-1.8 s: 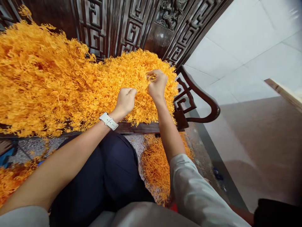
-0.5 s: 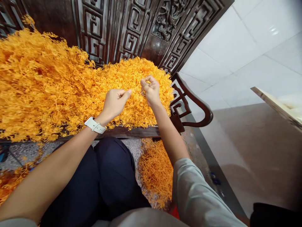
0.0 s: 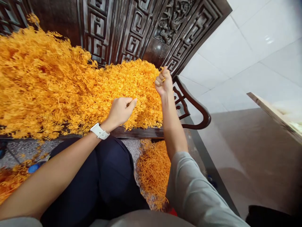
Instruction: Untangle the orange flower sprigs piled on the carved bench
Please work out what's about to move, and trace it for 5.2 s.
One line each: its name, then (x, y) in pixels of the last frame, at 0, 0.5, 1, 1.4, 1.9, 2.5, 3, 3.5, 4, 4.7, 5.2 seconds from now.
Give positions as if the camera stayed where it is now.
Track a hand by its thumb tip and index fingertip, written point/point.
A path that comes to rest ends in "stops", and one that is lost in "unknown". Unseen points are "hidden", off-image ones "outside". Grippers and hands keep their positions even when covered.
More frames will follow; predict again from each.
orange flower sprig: hidden hidden hidden hidden (165, 123) (177, 130) (166, 122) (133, 145) (129, 135) (128, 130) (130, 129)
left hand: (137, 99)/(124, 109) (124, 80)/(119, 97) (129, 85)/(122, 101) (124, 93)/(122, 99) (139, 104)/(141, 101) (150, 120)/(164, 123) (142, 115)/(147, 108) (152, 108)/(146, 116) (142, 95)/(136, 105) (137, 94)/(138, 102) (136, 90)/(137, 103)
right hand: (169, 65)/(162, 75) (153, 77)/(157, 72) (145, 75)/(143, 86) (136, 109)/(140, 115) (200, 114)/(190, 124) (204, 117)/(192, 126) (189, 116)/(179, 122) (181, 107)/(167, 107) (195, 110)/(180, 125) (174, 122)/(159, 136) (169, 120)/(155, 133)

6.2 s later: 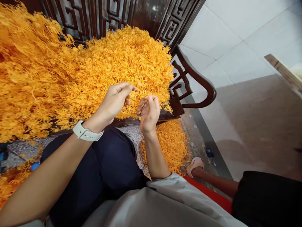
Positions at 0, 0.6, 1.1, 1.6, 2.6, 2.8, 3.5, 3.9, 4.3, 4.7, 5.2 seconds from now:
orange flower sprig: (138, 96) (126, 129) (119, 120) (118, 127) (109, 132) (116, 124) (121, 122) (108, 114) (130, 103) (122, 110) (115, 102)
left hand: (134, 85)/(135, 93) (148, 106)/(144, 111) (133, 82)/(131, 90) (145, 103)/(140, 110) (136, 90)/(124, 102) (130, 79)/(122, 93) (140, 85)/(131, 97) (105, 58)/(108, 70) (134, 79)/(139, 87) (140, 98)/(130, 103) (126, 72)/(124, 83)
right hand: (151, 95)/(147, 101) (163, 90)/(163, 95) (174, 93)/(153, 92) (147, 87)/(147, 91) (146, 111)/(146, 114) (165, 168)/(148, 158) (135, 96)/(133, 108) (156, 202)/(139, 188) (132, 94)/(135, 91) (132, 103)/(130, 109) (182, 110)/(159, 114)

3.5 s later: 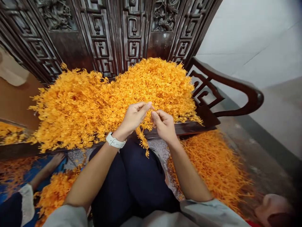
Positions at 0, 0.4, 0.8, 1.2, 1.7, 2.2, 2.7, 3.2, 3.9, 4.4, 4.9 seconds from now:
orange flower sprig: (143, 134) (133, 127) (149, 117) (143, 124) (138, 118) (145, 117) (151, 113) (151, 113) (141, 113) (191, 35) hidden
left hand: (156, 103)/(150, 113) (129, 89)/(131, 95) (151, 99)/(156, 104) (158, 112)/(150, 117) (144, 95)/(144, 102) (150, 104)/(150, 98) (153, 102)/(147, 95) (155, 107)/(148, 102) (136, 96)/(136, 96) (101, 68)/(102, 69) (161, 83)/(154, 89)
right hand: (153, 111)/(153, 121) (176, 201)/(160, 188) (150, 110)/(153, 107) (151, 117)/(150, 122) (187, 120)/(169, 125) (147, 119)/(149, 114) (155, 113)/(159, 112) (154, 111)/(150, 113) (145, 116)/(144, 123) (186, 68)/(175, 80) (169, 76)/(164, 84)

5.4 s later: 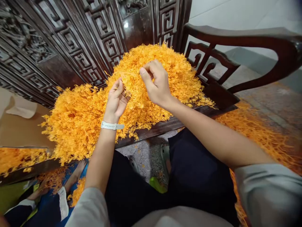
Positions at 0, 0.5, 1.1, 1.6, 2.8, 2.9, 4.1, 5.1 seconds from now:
left hand: (123, 80)/(122, 80) (129, 85)/(124, 82) (135, 89)/(130, 91) (130, 83)/(130, 93) (103, 86)/(107, 90) (102, 86)/(108, 88) (127, 93)/(123, 96) (95, 81)/(105, 91)
right hand: (141, 69)/(139, 77) (122, 79)/(132, 91) (131, 78)/(139, 88) (124, 76)/(130, 91) (141, 63)/(146, 75) (141, 66)/(146, 76) (117, 113)/(132, 113) (128, 74)/(134, 84)

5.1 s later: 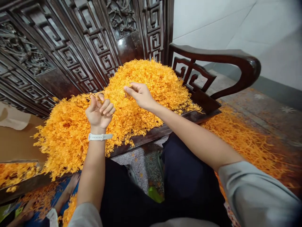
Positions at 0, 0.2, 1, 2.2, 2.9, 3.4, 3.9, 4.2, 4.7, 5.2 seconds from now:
orange flower sprig: (98, 96) (101, 97) (113, 101) (104, 102) (109, 101) (108, 101) (113, 104) (111, 102) (104, 90) (107, 99)
left hand: (93, 92)/(102, 101) (91, 96)/(94, 99) (118, 98)/(116, 104) (103, 98)/(103, 101) (109, 97)/(107, 100) (105, 98)/(102, 99) (112, 100)/(114, 101) (109, 97)/(111, 95) (101, 96)/(102, 94) (106, 98)/(106, 95)
right hand: (122, 87)/(128, 94) (126, 77)/(132, 88) (114, 100)/(123, 105) (130, 88)/(132, 92) (117, 89)/(119, 90) (120, 94)/(123, 95) (121, 91)/(127, 92) (119, 86)/(121, 91) (119, 97)/(121, 96) (111, 102)/(123, 103)

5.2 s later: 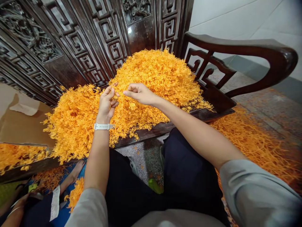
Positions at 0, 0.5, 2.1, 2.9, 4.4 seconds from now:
orange flower sprig: (115, 90) (96, 95) (131, 90) (117, 66) hidden
left hand: (114, 88)/(115, 85) (95, 94)/(94, 95) (134, 92)/(131, 90) (126, 88)/(123, 86) (110, 87)/(110, 90)
right hand: (119, 92)/(132, 95) (108, 92)/(120, 99) (141, 67)/(135, 82) (128, 71)/(134, 82) (141, 63)/(145, 71)

